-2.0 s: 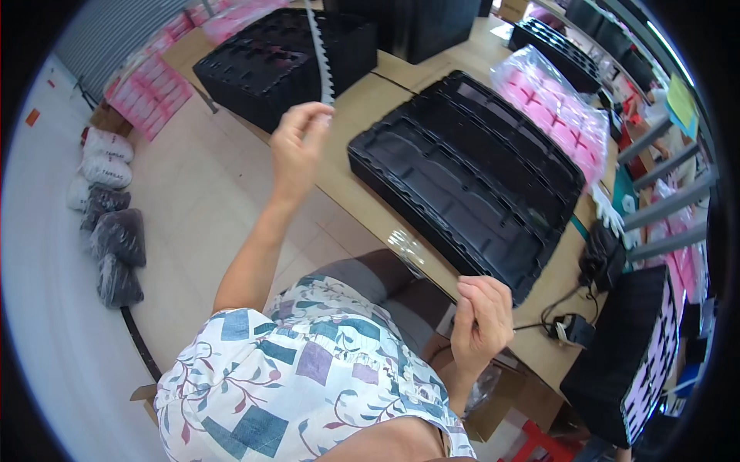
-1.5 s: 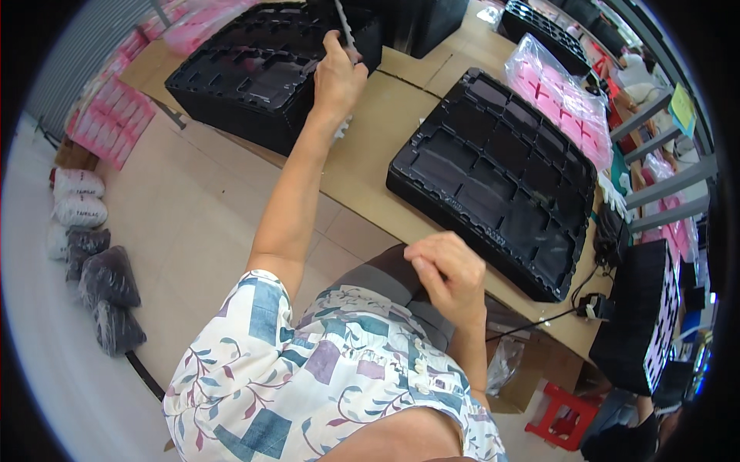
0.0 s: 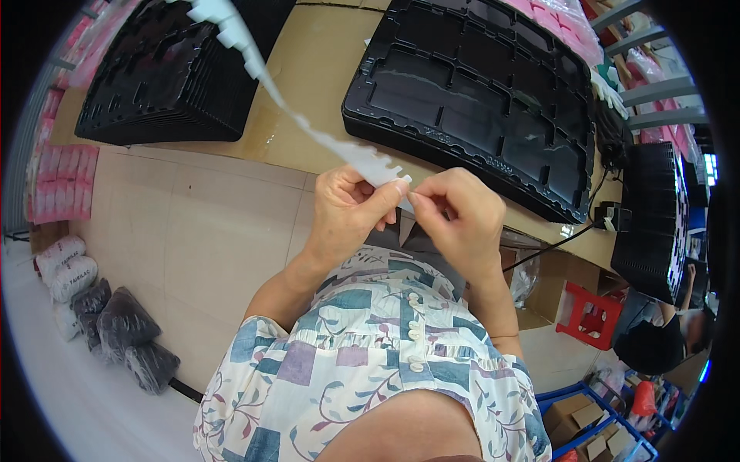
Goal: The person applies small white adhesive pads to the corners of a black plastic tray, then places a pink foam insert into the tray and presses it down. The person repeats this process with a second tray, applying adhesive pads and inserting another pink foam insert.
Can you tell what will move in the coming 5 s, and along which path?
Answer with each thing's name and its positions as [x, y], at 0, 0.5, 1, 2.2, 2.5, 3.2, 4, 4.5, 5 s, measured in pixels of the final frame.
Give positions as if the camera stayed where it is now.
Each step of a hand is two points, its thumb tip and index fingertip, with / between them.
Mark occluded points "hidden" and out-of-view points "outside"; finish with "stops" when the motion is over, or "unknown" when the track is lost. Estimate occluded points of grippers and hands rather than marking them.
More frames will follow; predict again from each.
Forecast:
long white strip of adhesive pads: [303, 122] [287, 66] [292, 62] [262, 86] [295, 66] [279, 65] [329, 13] stops
small white adhesive pad: [406, 187] [397, 99] [396, 101] hidden hidden hidden hidden hidden hidden
small white adhesive pad: hidden hidden hidden hidden [380, 114] [386, 128] outside outside hidden
left hand: [402, 186]/[401, 182] [366, 137]/[373, 134] [368, 138]/[375, 127] [358, 123]/[365, 123] [373, 119]/[374, 110] [376, 85]/[391, 97] [419, 116]/[419, 110] stops
right hand: [419, 197]/[426, 194] [412, 87]/[416, 85] [406, 89]/[415, 89] [461, 113]/[464, 121] [403, 133]/[405, 115] [413, 148]/[411, 140] outside outside outside

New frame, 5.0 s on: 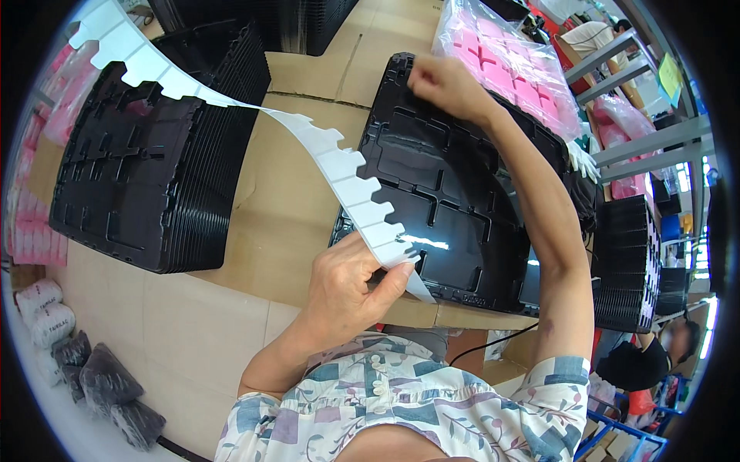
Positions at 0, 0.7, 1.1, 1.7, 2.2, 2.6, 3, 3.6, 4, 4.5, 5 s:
long white strip of adhesive pads: [310, 136] [291, 149] [292, 164] [324, 190] [319, 211] [323, 217] [322, 226] [337, 205] [359, 175] [418, 161] [398, 151]
small white adhesive pad: hidden [421, 222] [436, 239] [576, 157] [546, 152] [543, 150] [542, 148] [540, 145] hidden hidden hidden
left hand: [405, 268]/[404, 256] [413, 227]/[411, 228] [419, 217]/[427, 238] [462, 256]/[459, 254] [449, 265]/[448, 263] [449, 270]/[447, 264] [451, 268]/[449, 265] [446, 263]/[447, 262] [442, 256]/[449, 254] [486, 255]/[484, 241] [477, 262]/[479, 255]
right hand: [413, 82]/[418, 80] [438, 217]/[436, 216] [445, 244]/[449, 238] [585, 158]/[580, 162] [550, 147]/[555, 149] [548, 147]/[552, 146] [546, 151]/[550, 149] [546, 143]/[548, 142] [583, 156]/[576, 157] [546, 243]/[525, 265] [514, 254]/[502, 260]

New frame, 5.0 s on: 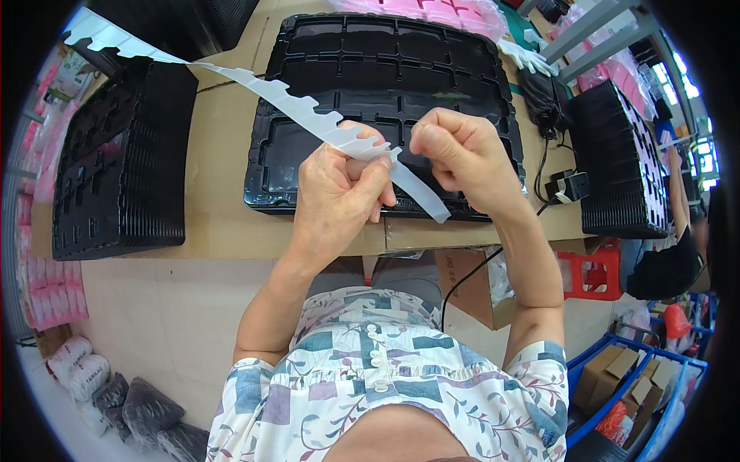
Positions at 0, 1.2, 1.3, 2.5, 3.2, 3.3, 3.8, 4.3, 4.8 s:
long white strip of adhesive pads: [257, 84] [257, 111] [259, 109] [182, 144] [109, 107] stops
small white adhesive pad: [394, 152] [492, 184] [492, 184] [497, 185] [492, 183] [491, 183] [495, 188] [496, 185] [498, 182]
left hand: [384, 158]/[385, 151] [365, 178]/[373, 186] [365, 177]/[372, 187] [249, 199]/[258, 187] [351, 193]/[368, 166] [364, 174]/[378, 146] [369, 172]/[381, 144] [368, 170]/[381, 145] [372, 185]/[376, 159]
right hand: [418, 136]/[414, 150] [494, 175]/[504, 171] [494, 176]/[504, 173] [542, 176]/[542, 178] [499, 177]/[503, 178] [498, 176]/[503, 178] [499, 182]/[506, 180] [489, 180]/[496, 177] [556, 243]/[550, 245]

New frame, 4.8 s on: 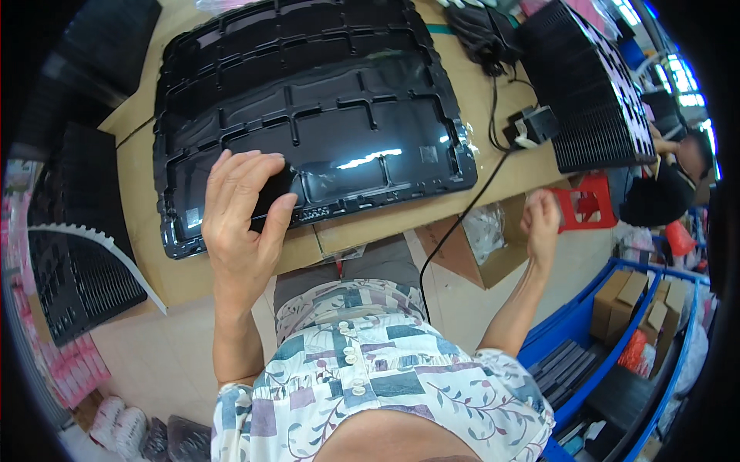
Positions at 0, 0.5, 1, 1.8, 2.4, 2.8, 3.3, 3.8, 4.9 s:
pink foam insert: hidden outside outside outside outside outside [303, 33] [298, 79] [307, 86]
left hand: [286, 194]/[278, 166] outside [269, 6]/[259, 1] outside outside [204, 41]/[210, 38] [184, 99]/[183, 99] [180, 184]/[176, 171] [198, 195]/[192, 187]
right hand: [535, 196]/[528, 199] [501, 221]/[502, 221] [462, 23]/[481, 40] outside outside outside [431, 41]/[427, 50] [441, 124]/[455, 93] [453, 131]/[456, 115]

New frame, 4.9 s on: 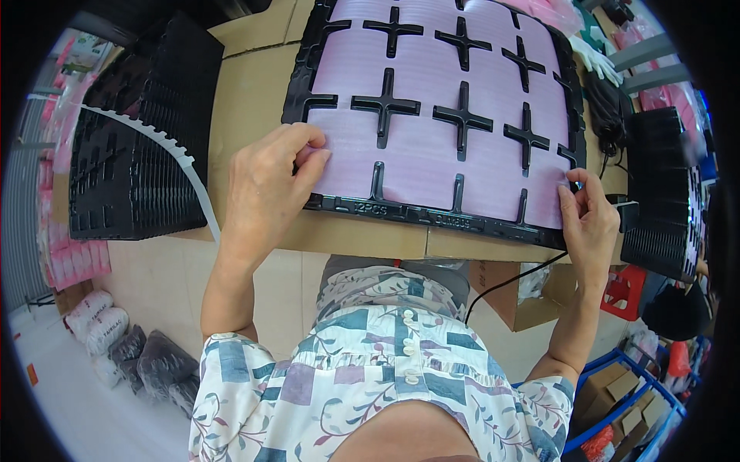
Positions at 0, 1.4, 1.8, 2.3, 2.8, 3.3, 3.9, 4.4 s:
left hand: [319, 152]/[315, 141] [315, 153]/[313, 141] [344, 223]/[347, 166] [363, 227]/[352, 139] [406, 49]/[373, 0] [405, 52]/[392, 6] [394, 37]/[362, 3] [307, 73]/[311, 53]
right hand: [565, 188]/[573, 175] [572, 204]/[574, 190] [549, 251]/[560, 215] [549, 258]/[559, 215] [555, 245]/[560, 215] [529, 70]/[536, 41] [544, 59]/[543, 44] [574, 161]/[586, 142]

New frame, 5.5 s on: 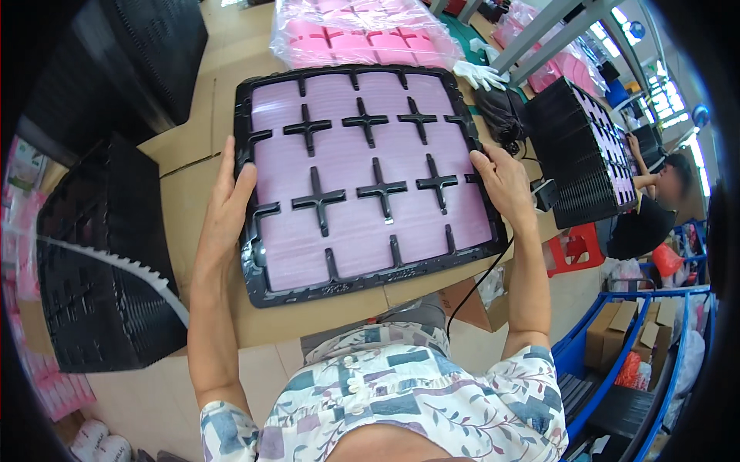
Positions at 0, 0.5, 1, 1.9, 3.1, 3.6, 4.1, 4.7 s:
long white strip of adhesive pads: [129, 267] [129, 267] [129, 267] [129, 267] [116, 224] [141, 206] [165, 224] [184, 247]
black plastic tray: [373, 159] [513, 144] [601, 168] [633, 164] stops
pink foam insert: [373, 159] [514, 144] [603, 168] [634, 163] stops
left hand: [251, 162]/[241, 142] [350, 58]/[351, 46] [595, 146]/[563, 113] [312, 267]/[289, 219] [166, 246]/[153, 240] [198, 288]/[187, 282] [280, 320]/[274, 311] [286, 301]/[288, 293]
right hand: [478, 153]/[482, 152] [594, 159]/[583, 147] [626, 162]/[629, 178] [601, 166]/[606, 147] [594, 155]/[597, 136] [602, 165]/[604, 150] [601, 159]/[601, 147] [600, 152]/[608, 136]

